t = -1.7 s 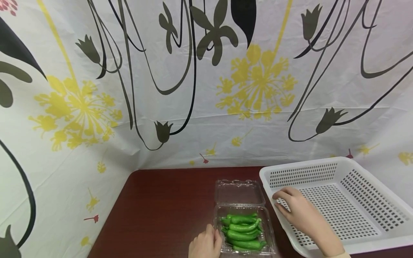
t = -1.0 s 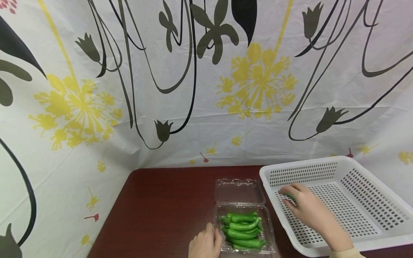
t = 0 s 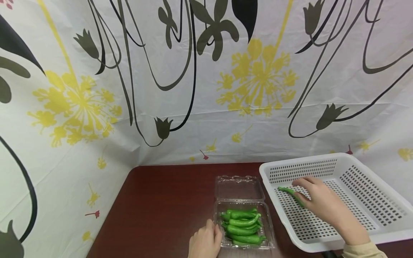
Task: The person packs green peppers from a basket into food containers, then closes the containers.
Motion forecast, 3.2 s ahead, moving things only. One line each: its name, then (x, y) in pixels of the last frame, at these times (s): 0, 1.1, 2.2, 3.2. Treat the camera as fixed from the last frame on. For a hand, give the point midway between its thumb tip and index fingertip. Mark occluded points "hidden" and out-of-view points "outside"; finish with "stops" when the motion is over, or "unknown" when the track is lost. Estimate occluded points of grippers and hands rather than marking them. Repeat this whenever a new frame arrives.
right hand: (296, 192) (304, 183) (302, 178) (300, 181)

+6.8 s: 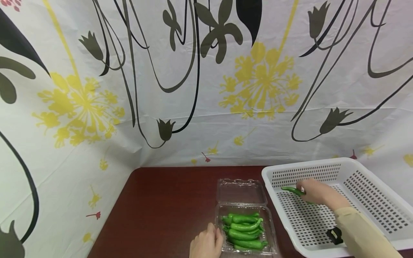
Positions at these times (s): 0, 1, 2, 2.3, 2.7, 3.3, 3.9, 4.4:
green pepper: (296, 191) (292, 182) (284, 184) (281, 187) (276, 190) (267, 195) (259, 199) (252, 205)
right hand: (304, 195) (299, 188) (290, 188) (287, 190) (283, 194) (275, 197) (267, 205) (261, 210)

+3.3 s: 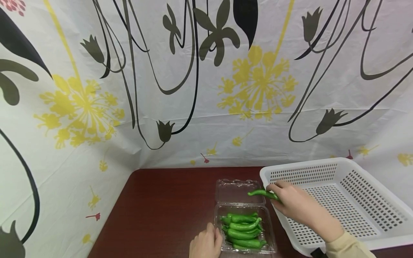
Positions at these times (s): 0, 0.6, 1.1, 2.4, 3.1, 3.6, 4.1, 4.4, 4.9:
green pepper: (265, 193) (257, 198) (250, 203) (242, 215) (239, 217) (237, 215) stops
right hand: (273, 196) (265, 203) (259, 208) (252, 218) (249, 218) stops

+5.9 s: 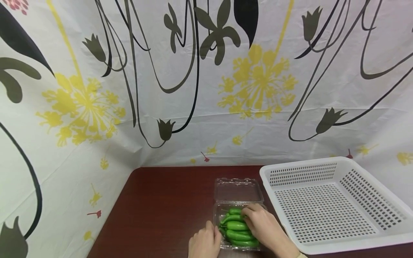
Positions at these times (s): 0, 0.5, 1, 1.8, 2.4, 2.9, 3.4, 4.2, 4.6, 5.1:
left hand: (219, 231) (219, 229) (216, 224) (214, 214) (216, 211) (217, 210) (218, 206) (217, 201) stops
right hand: (247, 217) (248, 213) (253, 205) (264, 196) (265, 198) (264, 203) stops

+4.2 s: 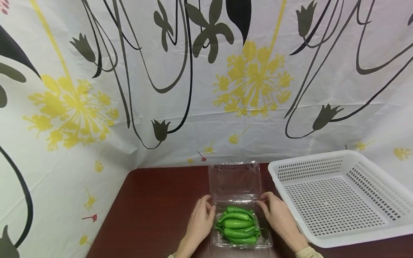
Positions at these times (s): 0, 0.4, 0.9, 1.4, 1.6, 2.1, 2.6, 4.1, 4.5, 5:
left hand: (216, 202) (217, 202) (216, 201) (215, 203) (215, 204) (213, 203) (215, 206) (214, 218) (215, 223) (216, 229)
right hand: (263, 200) (264, 200) (265, 201) (267, 204) (266, 204) (265, 206) (265, 205) (266, 208) (269, 212) (270, 219)

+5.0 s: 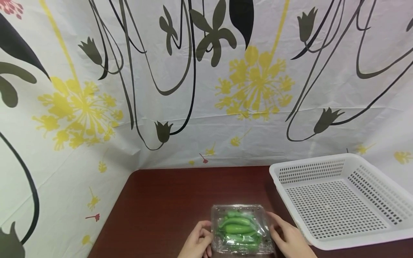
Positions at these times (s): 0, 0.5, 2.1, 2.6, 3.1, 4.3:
left hand: (217, 230) (218, 237) (220, 250) (219, 248) stops

